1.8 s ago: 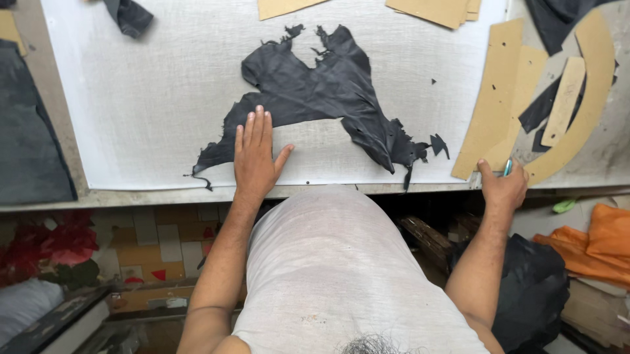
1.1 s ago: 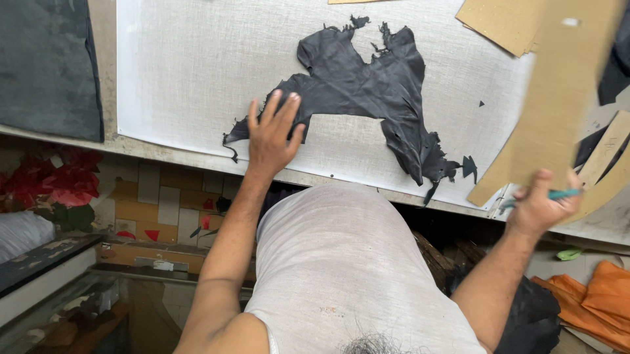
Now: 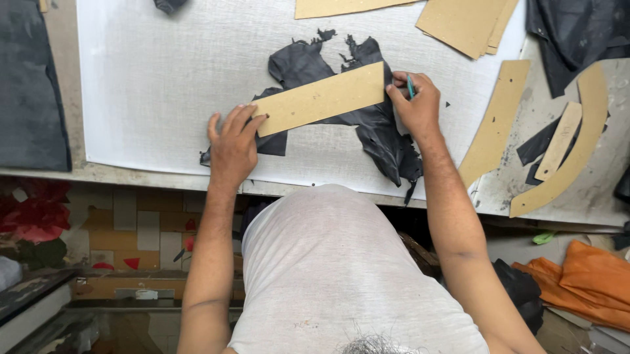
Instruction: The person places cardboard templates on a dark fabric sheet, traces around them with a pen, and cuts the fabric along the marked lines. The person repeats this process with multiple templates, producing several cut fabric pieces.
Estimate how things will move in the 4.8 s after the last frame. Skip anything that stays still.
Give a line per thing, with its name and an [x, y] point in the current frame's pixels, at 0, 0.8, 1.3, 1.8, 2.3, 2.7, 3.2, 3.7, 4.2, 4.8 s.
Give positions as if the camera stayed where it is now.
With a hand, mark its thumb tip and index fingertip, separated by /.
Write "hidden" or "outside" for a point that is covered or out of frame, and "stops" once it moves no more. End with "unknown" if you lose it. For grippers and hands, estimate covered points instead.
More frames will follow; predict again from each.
teal craft knife: [411, 88] [406, 94] [415, 101] [409, 77] [398, 82] [402, 83] [405, 78] [394, 77] [266, 70] [423, 36]
narrow rectangular cardboard template: [318, 100] [304, 105] [310, 100] [315, 101] [319, 90] [325, 88] [324, 82] [324, 89] [326, 94] [331, 101]
left hand: [254, 136]/[264, 119] [364, 99]/[373, 76] [371, 98]/[385, 74] [376, 97]/[377, 78] [360, 99]/[372, 81] [265, 122]/[259, 96] [266, 116]/[261, 90] [268, 123]/[265, 98] [302, 151]/[286, 114] [310, 157]/[296, 112]
right hand: [391, 87]/[397, 74] [384, 97]/[398, 108] [396, 103]/[406, 114] [393, 70]/[400, 77] [382, 81]/[388, 72] [384, 81]/[390, 70] [386, 79]/[390, 68] [381, 80]/[387, 61] [273, 91]/[258, 79] [406, 54]/[412, 23]

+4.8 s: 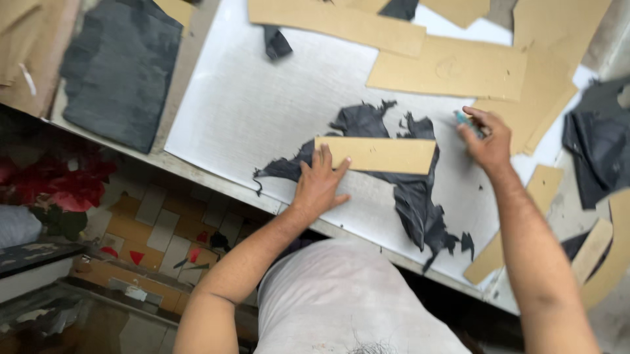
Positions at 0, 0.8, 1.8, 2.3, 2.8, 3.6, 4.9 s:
teal craft knife: [467, 123] [461, 127] [396, 151] [361, 164] [449, 157] [411, 129] [444, 209]
narrow rectangular cardboard template: [375, 155] [387, 158] [378, 142] [373, 145] [367, 140] [372, 132] [350, 84]
left hand: [346, 198]/[345, 157] [355, 191]/[355, 157] [342, 133]/[376, 129] [341, 131]/[375, 127] [336, 127]/[369, 127] [350, 128]/[397, 121] [348, 109]/[355, 83]
right hand: [449, 133]/[458, 111] [448, 137]/[459, 130] [313, 155]/[314, 143] [328, 162]/[318, 153] [407, 157]/[398, 151] [408, 132]/[414, 120] [429, 203]/[439, 199]

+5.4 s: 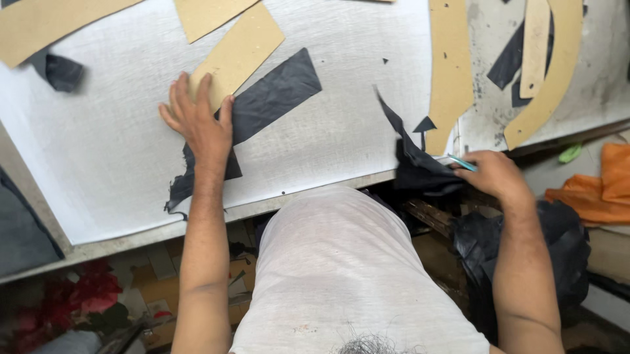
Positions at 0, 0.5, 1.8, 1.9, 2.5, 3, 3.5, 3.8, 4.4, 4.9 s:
teal craft knife: [463, 163] [399, 116] [319, 96] [397, 114] [494, 147] [516, 164] [524, 5] outside [364, 126] [362, 115]
narrow rectangular cardboard template: [231, 61] [190, 82] [211, 77] [219, 77] [345, 130] [489, 53] stops
first black leather piece: [270, 97] [270, 97] [206, 91] [218, 97] [363, 130] [473, 38] stops
small black leather offcut: [202, 175] [200, 189] hidden hidden hidden hidden hidden hidden hidden hidden
three-lobed black leather piece: hidden hidden outside outside outside outside outside outside [314, 99] [311, 125]
left hand: [231, 101]/[210, 78] [211, 199]/[198, 196] [198, 115]/[155, 84] [218, 124]/[179, 91] [350, 156]/[349, 139] [465, 133]/[471, 93] [417, 174]/[421, 156] [352, 150]/[357, 135] [259, 120]/[234, 96] [304, 148]/[274, 97]
right hand: [454, 171]/[456, 161] [388, 121]/[387, 111] [318, 102]/[317, 96] [398, 121]/[396, 106] [471, 141]/[491, 133] [500, 156]/[508, 151] [510, 14]/outside outside [345, 134]/[342, 124] [340, 123]/[341, 114]

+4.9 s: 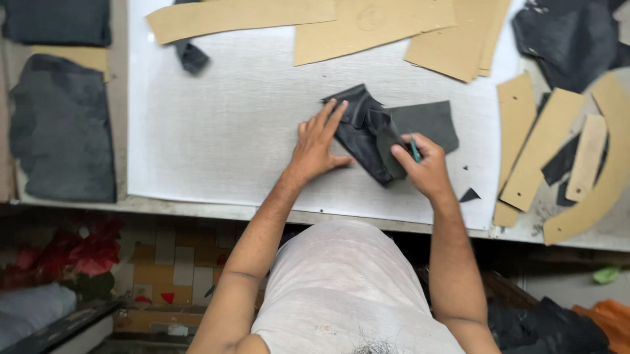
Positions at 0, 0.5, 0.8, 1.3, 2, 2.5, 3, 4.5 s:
teal craft knife: [414, 150] [425, 123] [420, 161] [406, 144] [419, 165] [423, 171] [421, 170] [469, 159]
three-lobed black leather piece: [384, 133] [314, 140] [328, 99] [324, 101] [322, 122] [320, 126] [310, 126] [328, 116]
left hand: [349, 161]/[342, 108] [252, 131]/[259, 116] [300, 103]/[281, 59] [255, 137]/[243, 138] [285, 141]/[293, 131] [317, 120]/[327, 105] [368, 156]/[349, 111] [281, 51]/[275, 18]
right hand: [392, 150]/[395, 143] [408, 144]/[394, 125] [429, 135]/[421, 130] [380, 149]/[414, 122] [402, 161]/[411, 154] [408, 162]/[416, 171] [408, 158]/[416, 165] [455, 154]/[457, 149]

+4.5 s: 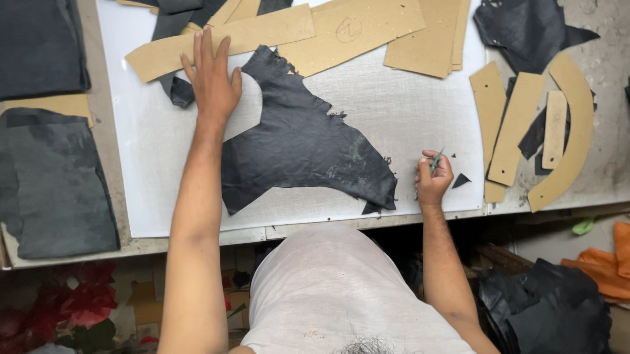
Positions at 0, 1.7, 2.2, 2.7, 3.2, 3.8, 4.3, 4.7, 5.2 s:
teal craft knife: [435, 162] [423, 159] [408, 162] [378, 161] [381, 138] [442, 122] [429, 184] [408, 176] [340, 153]
wide tapered cardboard template: [349, 31] [273, 96] [313, 154] [289, 154] [278, 148] [415, 67] [410, 59] stops
left hand: [239, 75]/[228, 44] [272, 85]/[255, 58] [271, 165]/[281, 147] [238, 177]/[224, 160] [237, 179]/[218, 163] [312, 95]/[303, 68] unknown
right hand: [422, 158]/[423, 153] [416, 147]/[415, 144] [394, 162]/[403, 136] [364, 153]/[364, 148] [357, 142]/[361, 131] [440, 107]/[453, 90] [418, 165]/[416, 156] [394, 161]/[391, 152] [326, 158]/[323, 140]

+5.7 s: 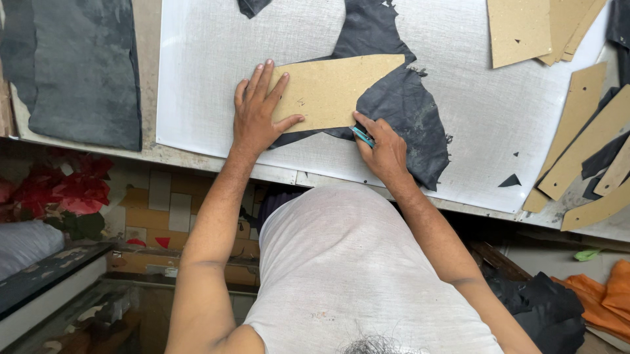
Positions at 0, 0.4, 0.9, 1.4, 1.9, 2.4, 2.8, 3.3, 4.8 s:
teal craft knife: [363, 137] [352, 112] [272, 82] [418, 74] [404, 67] [386, 104] [375, 92] hidden [341, 134]
pointed cardboard template: [325, 93] [320, 103] [317, 111] [317, 108] [314, 98] [318, 99] [328, 108] [328, 116] [334, 112]
left hand: [306, 122]/[287, 76] [317, 134]/[301, 97] [326, 144]/[310, 114] [322, 139]/[311, 111] [319, 105]/[366, 65] [316, 112]/[375, 67] [320, 114]/[378, 62] [324, 113]/[375, 67] [330, 87]/[374, 60]
right hand: [357, 136]/[356, 115] [355, 122]/[349, 102] [285, 87]/[275, 78] [427, 80]/[420, 70] [397, 77]/[398, 63] [390, 88]/[401, 75] [379, 83]/[392, 74] [367, 141]/[367, 126] [302, 141]/[294, 135]

